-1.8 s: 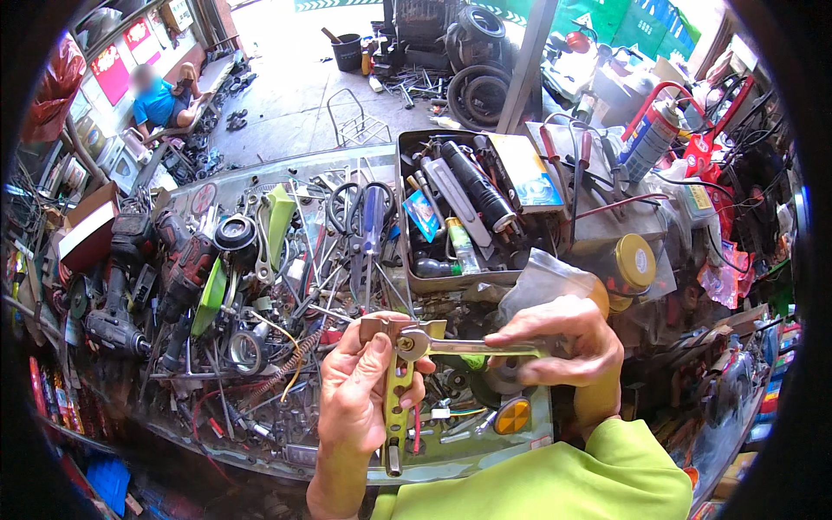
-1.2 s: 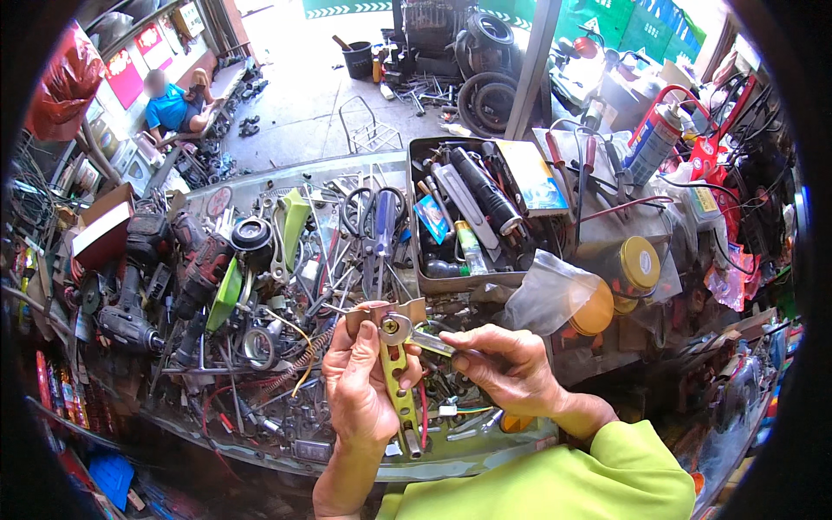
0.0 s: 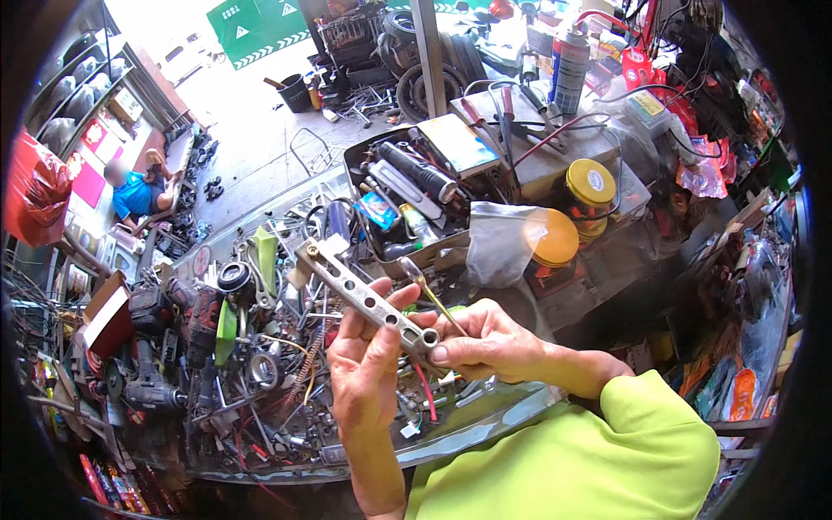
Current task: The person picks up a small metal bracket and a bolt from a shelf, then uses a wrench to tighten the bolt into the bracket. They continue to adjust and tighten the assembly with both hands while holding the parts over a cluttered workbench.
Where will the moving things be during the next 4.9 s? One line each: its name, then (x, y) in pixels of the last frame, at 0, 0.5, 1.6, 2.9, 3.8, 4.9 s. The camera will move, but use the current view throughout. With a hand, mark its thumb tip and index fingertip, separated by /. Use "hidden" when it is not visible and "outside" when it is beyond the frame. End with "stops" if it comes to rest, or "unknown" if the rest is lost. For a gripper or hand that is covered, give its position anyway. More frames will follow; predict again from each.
perforated metal bar with bracket: (367, 299) (330, 328) (334, 340) (304, 360) (306, 370) (305, 381)
silver open-end wrench: (445, 312) (455, 295) (424, 316) (437, 373) (456, 365) (411, 412)
long hexagonal metal nut: (428, 338) (377, 328) (388, 356) (362, 362) (371, 391) (364, 375)
left hand: (388, 326)/(383, 283) (347, 328)/(325, 307) (344, 330)/(333, 330) (292, 351)/(315, 323) (282, 371)/(314, 341) (275, 389)/(307, 352)
right hand: (436, 353)/(415, 350) (443, 320)/(430, 321) (430, 333)/(423, 356) (446, 386)/(435, 375) (498, 372)/(459, 376) (430, 419)/(407, 419)

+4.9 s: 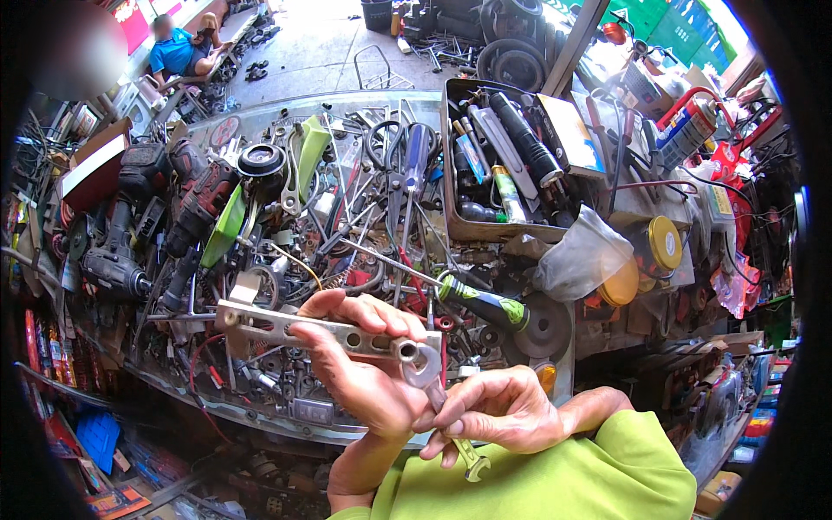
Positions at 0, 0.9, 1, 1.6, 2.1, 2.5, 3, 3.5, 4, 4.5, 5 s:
perforated metal bar with bracket: (325, 334) (333, 331) (332, 331) (317, 353) (476, 308) (402, 297) (401, 299) (447, 278) (408, 259) (336, 282) (333, 319)
silver open-end wrench: (443, 409) (478, 383) (479, 384) (463, 410) (517, 376) (511, 362) (592, 303) (542, 351) (506, 320) (438, 341) (435, 360)
long hexagonal metal nut: (407, 351) (417, 339) (420, 339) (428, 374) (469, 401) (442, 376) (387, 377) (450, 328) (436, 307) (424, 312) (413, 315)
left hand: (280, 333)/(338, 295) (300, 317)/(353, 300) (301, 317)/(355, 300) (274, 360)/(355, 330) (480, 309)/(488, 337) (386, 288)/(435, 302) (361, 268)/(430, 290) (391, 247)/(456, 237) (406, 247)/(434, 221) (368, 285)/(369, 245) (376, 312)/(365, 266)
right hand: (462, 424)/(436, 417) (487, 396)/(451, 334) (488, 397)/(452, 334) (463, 408)/(426, 399) (514, 381)/(508, 365) (535, 373)/(513, 342) (602, 271)/(563, 287) (499, 378)/(497, 331) (476, 328)/(468, 324) (389, 341)/(424, 303) (414, 343)/(434, 321)

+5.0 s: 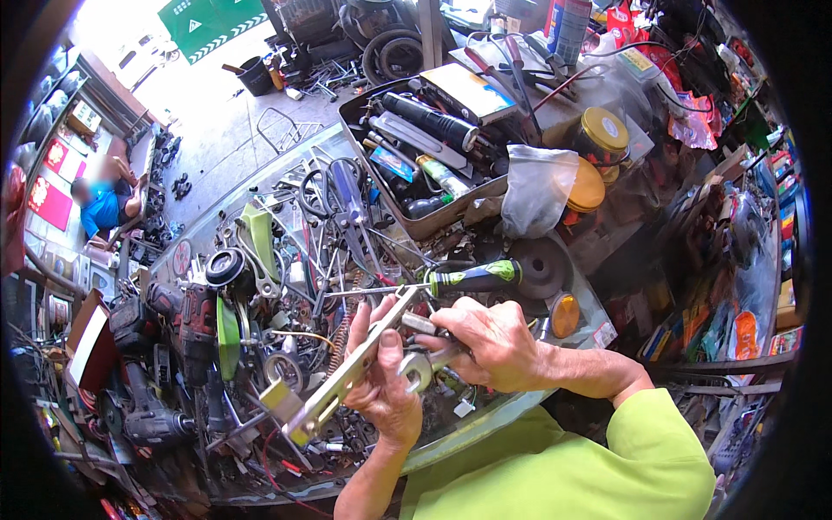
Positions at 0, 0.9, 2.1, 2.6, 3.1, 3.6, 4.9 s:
perforated metal bar with bracket: (354, 364) (405, 394) (394, 392) (417, 397) (372, 388) (298, 366) (344, 360)
silver open-end wrench: (458, 350) (467, 326) (475, 326) (474, 312) (468, 305) (449, 363) (474, 359)
long hexagonal metal nut: (417, 324) (424, 334) (420, 332) (424, 338) (429, 345) hidden hidden
left hand: (385, 338)/(356, 306) (424, 379)/(405, 353) (415, 366)/(393, 341) (443, 374)/(427, 363) (401, 370)/(370, 339) (278, 356)/(298, 335) (282, 333)/(327, 304)
right hand: (432, 346)/(437, 318) (438, 336)/(424, 344) (431, 354)/(427, 326) (440, 325)/(430, 341) (441, 331)/(446, 323) (442, 390)/(444, 364) (442, 400)/(417, 385)

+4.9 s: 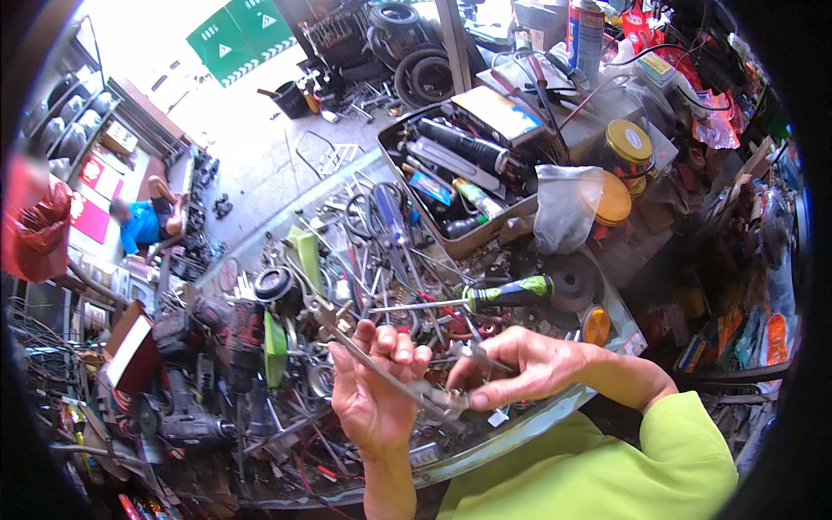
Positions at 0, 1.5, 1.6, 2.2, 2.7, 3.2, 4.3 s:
perforated metal bar with bracket: (383, 370) (395, 405) (404, 400) (440, 411) (438, 413) (431, 399) (431, 406)
silver open-end wrench: (504, 369) (498, 328) (502, 325) (482, 380) (504, 338) (521, 290) (493, 309)
left hand: (327, 345)/(370, 319) (372, 355)/(405, 354) (391, 355)/(409, 353) (436, 371)/(439, 366) (452, 381)/(450, 376) (397, 374)/(405, 356) (427, 369)/(435, 353)
right hand: (473, 407)/(451, 394) (474, 323)/(460, 315) (479, 322)/(460, 322) (462, 360)/(455, 382) (474, 350)/(492, 342) (517, 251)/(497, 258) (522, 298)/(501, 286)

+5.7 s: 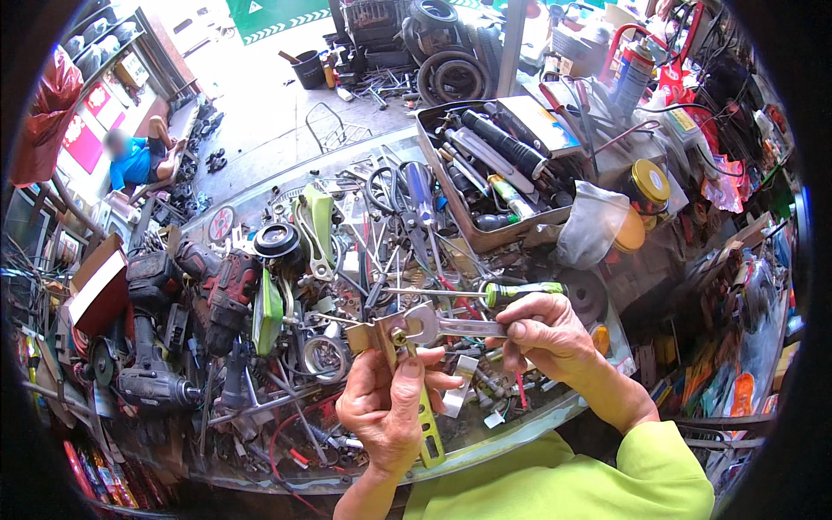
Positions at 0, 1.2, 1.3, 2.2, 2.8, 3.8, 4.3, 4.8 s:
perforated metal bar with bracket: (415, 394) (425, 393) (426, 392) (463, 405) (429, 360) (458, 342) (434, 347) (429, 333)
silver open-end wrench: (481, 329) (449, 371) (452, 369) (553, 329) (541, 282) (491, 323) (504, 324) (494, 331)
left hand: (411, 361)/(411, 348) (420, 354)/(425, 356) (424, 354)/(427, 356) (498, 386)/(496, 367) (375, 304)/(410, 277) (458, 300)/(467, 263) (409, 312)/(432, 296) (390, 285)/(414, 271)
right hand: (519, 328)/(498, 314) (474, 389)/(461, 410) (478, 384)/(466, 405) (567, 295)/(585, 295) (636, 295)/(596, 274) (528, 352)/(489, 349) (545, 341)/(512, 343) (530, 365)/(501, 361)

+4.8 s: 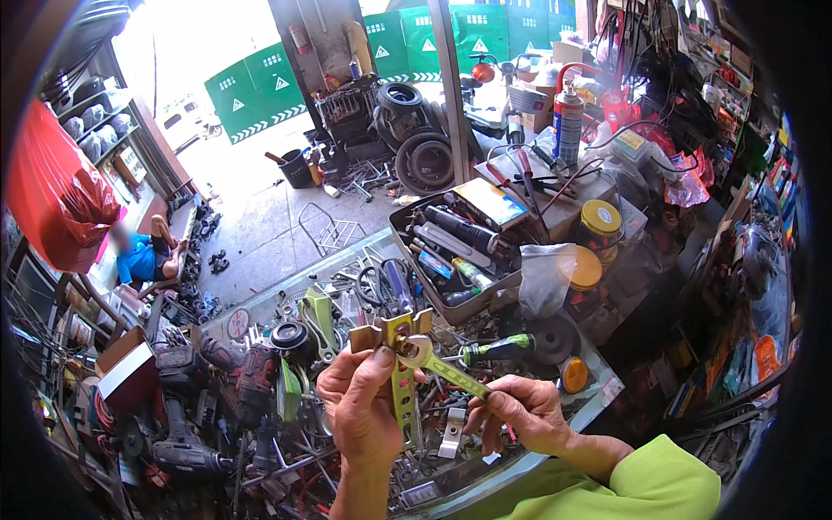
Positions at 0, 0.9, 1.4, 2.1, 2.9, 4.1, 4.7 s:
perforated metal bar with bracket: (403, 383) (420, 398) (408, 391) (436, 402) (394, 373) (451, 377) (401, 344)
silver open-end wrench: (462, 380) (455, 383) (448, 387) (535, 352) (430, 389) (529, 361) (481, 383)
left hand: (371, 354)/(386, 343) (396, 350)/(405, 319) (388, 353)/(393, 324) (450, 373)/(450, 353) (371, 353)/(359, 331) (466, 372)/(467, 357) (413, 351)/(397, 332)
right hand: (496, 399)/(473, 401) (483, 405)/(464, 419) (478, 399)/(459, 422) (563, 354)/(548, 337) (461, 440)/(456, 415) (567, 359)/(566, 344) (527, 418)/(522, 373)

